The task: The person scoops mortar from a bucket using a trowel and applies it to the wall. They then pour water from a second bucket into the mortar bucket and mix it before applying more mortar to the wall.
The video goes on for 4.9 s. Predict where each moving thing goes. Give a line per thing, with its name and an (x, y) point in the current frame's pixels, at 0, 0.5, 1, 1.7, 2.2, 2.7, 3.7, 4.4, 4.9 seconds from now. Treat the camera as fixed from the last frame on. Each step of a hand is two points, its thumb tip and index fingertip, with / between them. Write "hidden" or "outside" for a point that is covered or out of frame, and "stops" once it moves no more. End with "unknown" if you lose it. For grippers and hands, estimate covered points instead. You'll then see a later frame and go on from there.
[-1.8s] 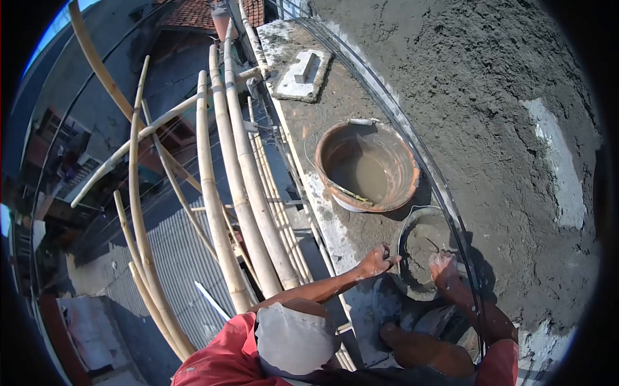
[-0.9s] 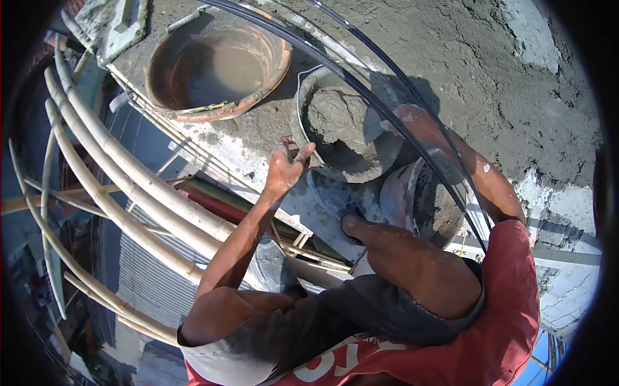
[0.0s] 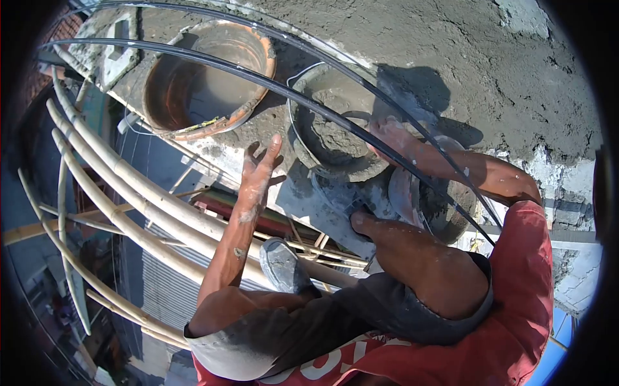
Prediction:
pointed steel trowel with wooden handle: (360, 121) (370, 115) (360, 30) (407, 67) (376, 122) (371, 118) (372, 120) (522, 98) hidden
gray mortar-coated bucket: (340, 122) (340, 122) (340, 122) (340, 122) (340, 122) (340, 122) (344, 124) (285, 186) hidden
orange water bucket: (209, 80) (209, 81) (232, 67) (233, 63) (207, 81) (201, 72) stops
left hand: (278, 141)/(259, 147) (186, 124)/(191, 125) (187, 113)/(179, 94) (186, 102)/(181, 98) (181, 126)/(185, 123) (310, 146)/(295, 135) (291, 135)/(294, 129) (251, 265)/(249, 248) unknown
right hand: (378, 138)/(375, 133) (384, 126)/(384, 118) (384, 43)/(390, 33) (446, 78)/(439, 64) (403, 138)/(389, 126) (379, 129)/(381, 122) (393, 133)/(388, 120) (551, 126)/(545, 119) unknown

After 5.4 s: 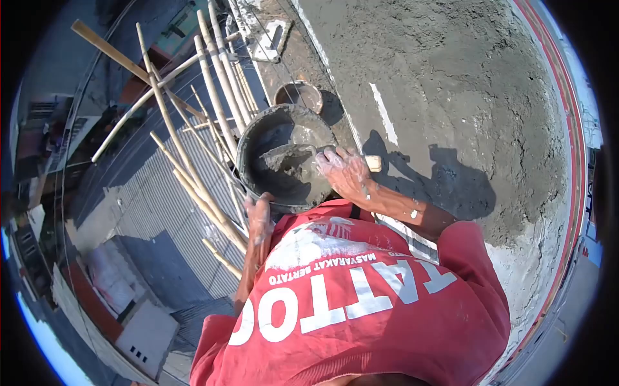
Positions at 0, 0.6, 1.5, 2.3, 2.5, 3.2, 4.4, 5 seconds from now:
pointed steel trowel with wooden handle: (308, 159) (305, 168) (421, 109) (352, 155) (459, 125) (352, 175) (328, 170) (309, 170)
gray mortar-coated bucket: (287, 158) (284, 158) (274, 162) (271, 175) (276, 178) (328, 175) (311, 162) (280, 162)
left hand: (271, 195)/(266, 189) (267, 194)/(261, 183) (251, 196)/(248, 186) (245, 205)/(244, 194) (253, 212)/(251, 201) (302, 197)/(302, 176) (284, 189)/(282, 169) (255, 196)/(253, 182)
right hand: (326, 173)/(321, 158) (321, 177)/(330, 172) (426, 135)/(434, 137) (368, 159)/(368, 168) (461, 136)/(459, 141) (351, 193)/(353, 187) (330, 185)/(333, 177) (331, 178)/(341, 178)

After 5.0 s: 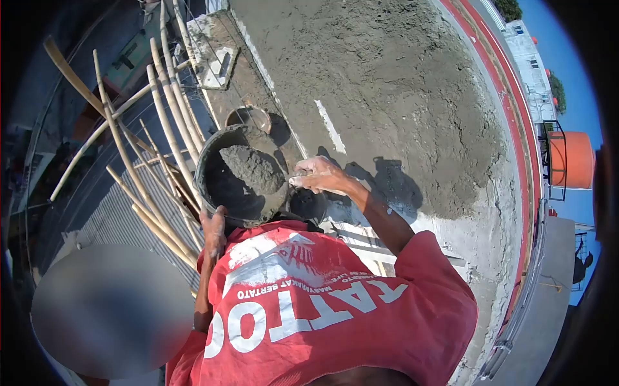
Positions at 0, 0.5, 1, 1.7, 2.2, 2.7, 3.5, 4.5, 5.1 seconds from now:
pointed steel trowel with wooden handle: (273, 175) (410, 65) (258, 181) (425, 47) (254, 175) (261, 131) (255, 150) (446, 43) (256, 168)
gray mortar-coated bucket: (243, 176) (231, 180) (242, 172) (227, 175) (235, 169) (205, 167) (227, 162) (206, 159) (237, 151)
left hand: (224, 209)/(219, 197) (215, 211)/(210, 200) (223, 199)/(218, 182) (209, 207)/(201, 192) (215, 196)/(210, 178) (188, 202)/(182, 192) (205, 185)/(201, 168) (185, 193)/(180, 178) (213, 176)/(210, 156)
right hand: (294, 178)/(302, 179) (415, 84)/(419, 86) (266, 188)/(272, 180) (431, 62)/(431, 75) (259, 182)/(262, 174) (283, 130)/(285, 132) (263, 161)/(264, 152) (449, 50)/(445, 56) (258, 174)/(262, 165)

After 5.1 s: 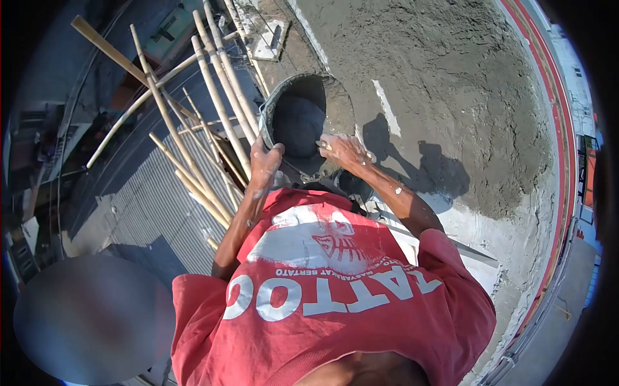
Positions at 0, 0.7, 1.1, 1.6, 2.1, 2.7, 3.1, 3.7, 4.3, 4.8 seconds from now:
pointed steel trowel with wooden handle: (321, 144) (450, 38) (327, 117) (319, 137) (405, 83) (322, 159) (349, 119) (348, 111) (361, 123) (351, 71)
gray mortar-coated bucket: (307, 125) (259, 142) (292, 127) (275, 136) (264, 137) (305, 138) (267, 144) (324, 122) (357, 106) (303, 88)
left hand: (280, 149)/(277, 129) (241, 175)/(236, 165) (266, 152)/(261, 134) (246, 164)/(242, 152) (240, 164)/(237, 148) (274, 155)/(274, 134) (240, 171)/(237, 158) (303, 144)/(298, 129) (338, 120)/(328, 103) (279, 109)/(272, 95)
right hand: (323, 150)/(327, 141) (453, 42)/(451, 51) (332, 134)/(331, 121) (341, 139)/(341, 140) (416, 107)/(422, 101) (319, 167)/(325, 157) (363, 117)/(362, 123) (357, 129)/(357, 120) (366, 132)/(365, 126) (374, 72)/(372, 76)

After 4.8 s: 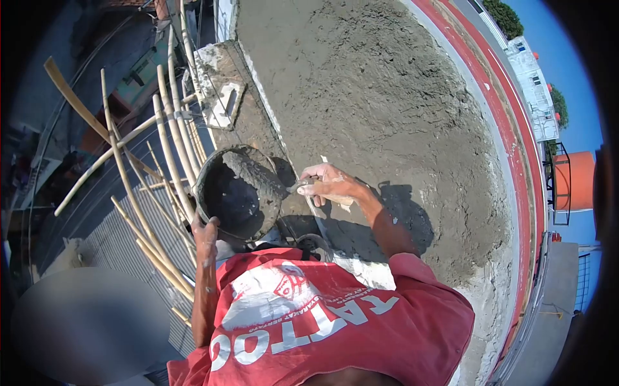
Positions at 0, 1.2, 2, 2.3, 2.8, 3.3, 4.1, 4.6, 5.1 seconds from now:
pointed steel trowel with wooden handle: (280, 185) (231, 180) (251, 152) (245, 186) (236, 186) (369, 45) (270, 186) (256, 185) (494, 195)
gray mortar-coated bucket: (239, 195) (217, 171) (200, 170) (218, 172) (211, 176) (201, 169) (245, 175) (229, 169) (223, 168)
left hand: (216, 220)/(210, 203) (187, 191)/(189, 171) (175, 187)/(176, 169) (198, 184)/(194, 159) (188, 194)/(186, 172) (172, 194)/(171, 177) (217, 184)/(219, 161) (189, 187)/(191, 165) (189, 185)/(189, 162)
right hand: (304, 187)/(304, 186) (248, 193)/(259, 183) (268, 159)/(273, 144) (246, 195)/(250, 189) (254, 198)/(263, 187) (386, 63)/(388, 72) (273, 201)/(276, 195) (276, 203)/(288, 191) (490, 203)/(483, 203)

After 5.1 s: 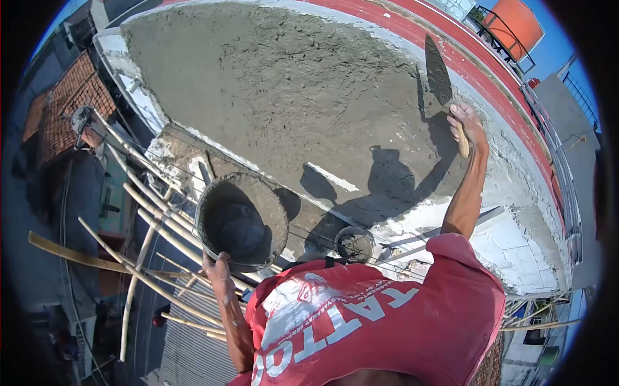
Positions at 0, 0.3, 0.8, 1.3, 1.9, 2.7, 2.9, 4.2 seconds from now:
pointed steel trowel with wooden handle: (445, 95) (324, 175) (297, 225) (291, 139) (330, 155) (321, 239) (337, 242) (364, 233)
gray mortar-coated bucket: (242, 222) (263, 215) (279, 216) (244, 209) (259, 215) (306, 233) (318, 236) (347, 247)
left hand: (226, 252)/(213, 236) (245, 238)/(239, 222) (259, 234)/(250, 215) (228, 245)/(218, 231) (242, 242)/(233, 228) (288, 255)/(278, 235) (303, 266)/(292, 253) (344, 272)/(326, 253)
right hand: (445, 102)/(441, 107) (349, 183)/(351, 173) (302, 232)/(302, 221) (313, 136)/(314, 137) (354, 165)/(356, 158) (324, 251)/(324, 242) (356, 247)/(355, 238) (364, 244)/(362, 236)

